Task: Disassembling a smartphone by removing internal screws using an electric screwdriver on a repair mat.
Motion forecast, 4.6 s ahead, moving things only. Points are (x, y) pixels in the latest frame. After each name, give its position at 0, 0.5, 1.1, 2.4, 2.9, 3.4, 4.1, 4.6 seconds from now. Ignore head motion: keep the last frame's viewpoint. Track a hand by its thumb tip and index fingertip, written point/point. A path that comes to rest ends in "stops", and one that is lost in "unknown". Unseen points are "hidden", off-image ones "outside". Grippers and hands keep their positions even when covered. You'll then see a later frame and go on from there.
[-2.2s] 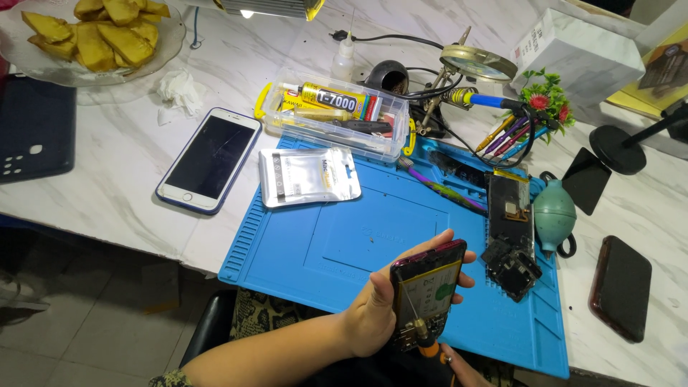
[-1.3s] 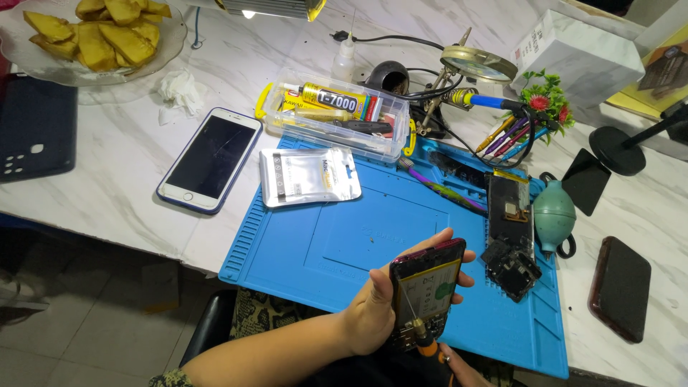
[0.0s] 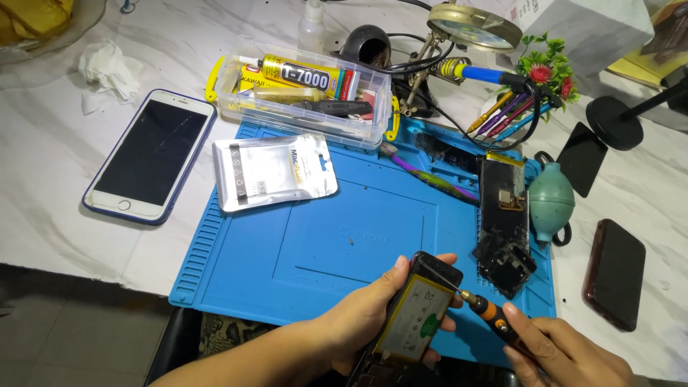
orange and black electric screwdriver: (502, 326) (501, 330) (499, 333) (520, 331) (518, 334) (516, 331) (513, 334) (504, 342)
left hand: (403, 253)/(455, 259) (405, 253)/(458, 262) (407, 256)/(458, 261) (413, 265)/(463, 266) (410, 264)/(461, 266) stops
right hand: (520, 350)/(507, 296) (519, 355)/(507, 306) (517, 355)/(507, 307) (545, 371)/(522, 311) (544, 382)/(521, 317) (542, 368)/(519, 309) (538, 366)/(517, 312) (535, 372)/(511, 314)

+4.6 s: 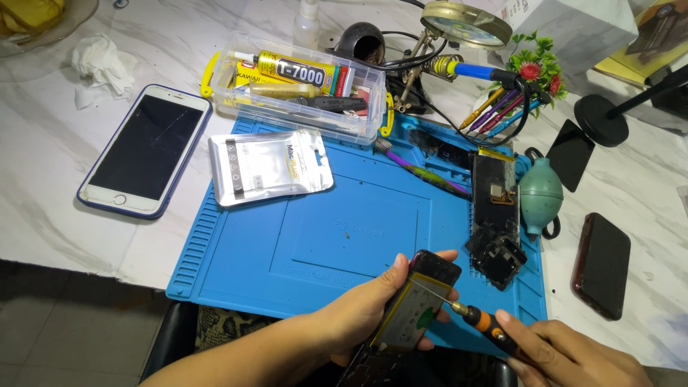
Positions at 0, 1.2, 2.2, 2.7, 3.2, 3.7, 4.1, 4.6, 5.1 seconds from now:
orange and black electric screwdriver: (496, 331) (500, 326) (496, 334) (498, 330) (501, 330) (496, 335) (503, 327) (517, 327) (501, 326)
right hand: (525, 359)/(502, 304) (531, 357)/(508, 310) (532, 374)/(501, 315) (530, 370)/(500, 312) (526, 358)/(506, 306) (527, 364)/(501, 311) (523, 360)/(510, 305) (530, 359)/(526, 304) (518, 354)/(509, 303)

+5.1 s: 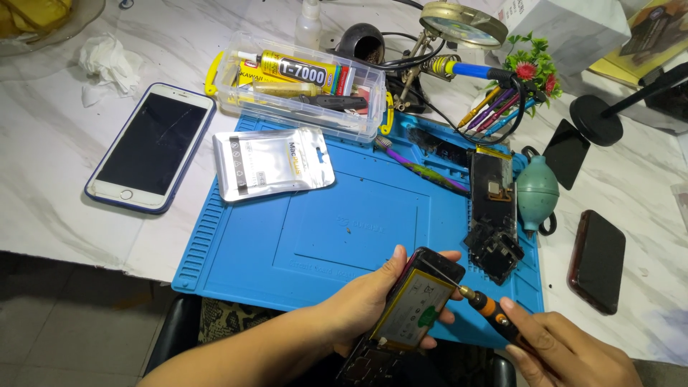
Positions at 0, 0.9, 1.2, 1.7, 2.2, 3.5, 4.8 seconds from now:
orange and black electric screwdriver: (499, 317) (494, 336) (493, 334) (496, 324) (490, 328) (487, 329) (489, 336)
right hand: (515, 345)/(506, 295) (513, 364)/(495, 308) (515, 362)/(497, 306) (517, 355)/(501, 301) (514, 356)/(493, 304) (507, 359)/(488, 302) (508, 366)/(490, 310)

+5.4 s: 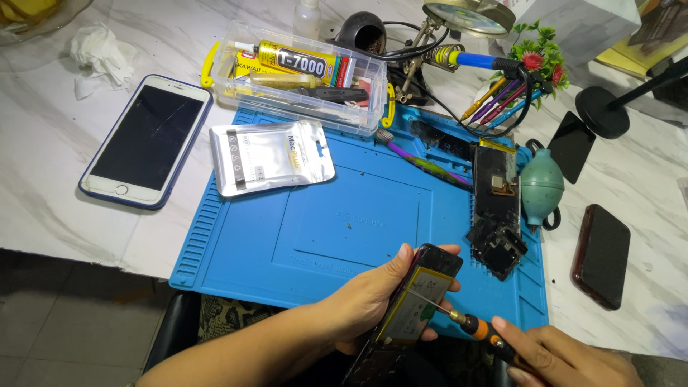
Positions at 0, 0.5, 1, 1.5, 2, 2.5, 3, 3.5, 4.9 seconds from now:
orange and black electric screwdriver: (493, 339) (502, 330) (503, 332) (506, 335) (504, 337) (503, 336) (500, 338) (504, 338) (493, 368)
right hand: (516, 365)/(495, 311) (523, 362)/(504, 303) (529, 362)/(505, 305) (530, 362)/(505, 307) (527, 370)/(502, 311) (527, 370)/(502, 311) (525, 372)/(499, 313) (527, 374)/(501, 314) outside/(495, 340)

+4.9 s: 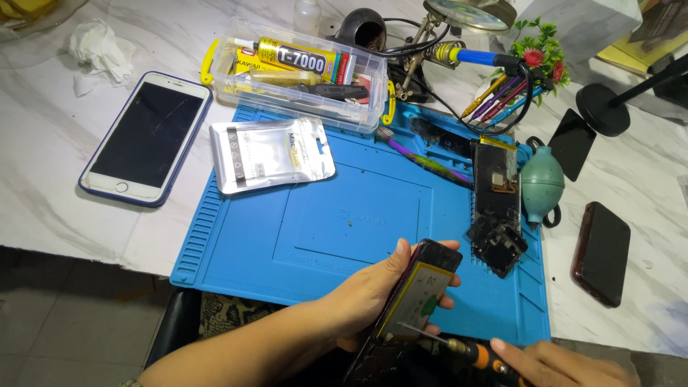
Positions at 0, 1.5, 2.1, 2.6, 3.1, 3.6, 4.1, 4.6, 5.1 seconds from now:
orange and black electric screwdriver: (493, 364) (489, 331) (484, 338) (480, 339) (483, 339) (480, 340) (479, 343) (480, 341) (475, 348)
right hand: outside/(496, 337) (507, 362)/(492, 304) (522, 367)/(486, 311) (509, 354)/(484, 308) (507, 356)/(485, 308) (503, 360)/(485, 312) (497, 363)/(481, 313) (499, 363)/(483, 313) (493, 373)/(475, 319)

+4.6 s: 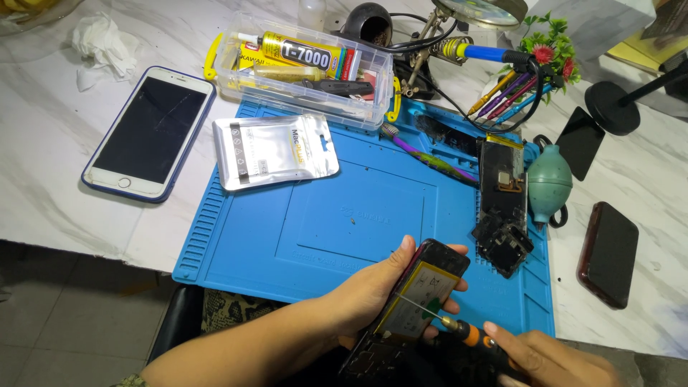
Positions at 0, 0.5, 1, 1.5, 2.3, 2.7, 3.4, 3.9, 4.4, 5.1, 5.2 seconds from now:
opened smartphone with exposed battery: (407, 311) (408, 311) (408, 310) (409, 308) (437, 253) (411, 216) (387, 200) stops
orange and black electric screwdriver: (484, 342) (479, 349) (479, 348) (486, 341) (504, 296) (486, 251) (457, 231) stops
left hand: (408, 235)/(466, 250) (408, 235)/(465, 250) (407, 233)/(464, 249) (406, 231)/(462, 247) (430, 159)/(496, 193) (400, 128)/(471, 183) (369, 123)/(435, 169) (369, 125)/(430, 169) stops
right hand: (503, 364)/(488, 314) (497, 374)/(480, 320) (497, 373)/(479, 319) (502, 366)/(485, 314) (523, 337)/(512, 270) (504, 289)/(488, 225) (480, 267)/(456, 206) (475, 267)/(450, 208) stops

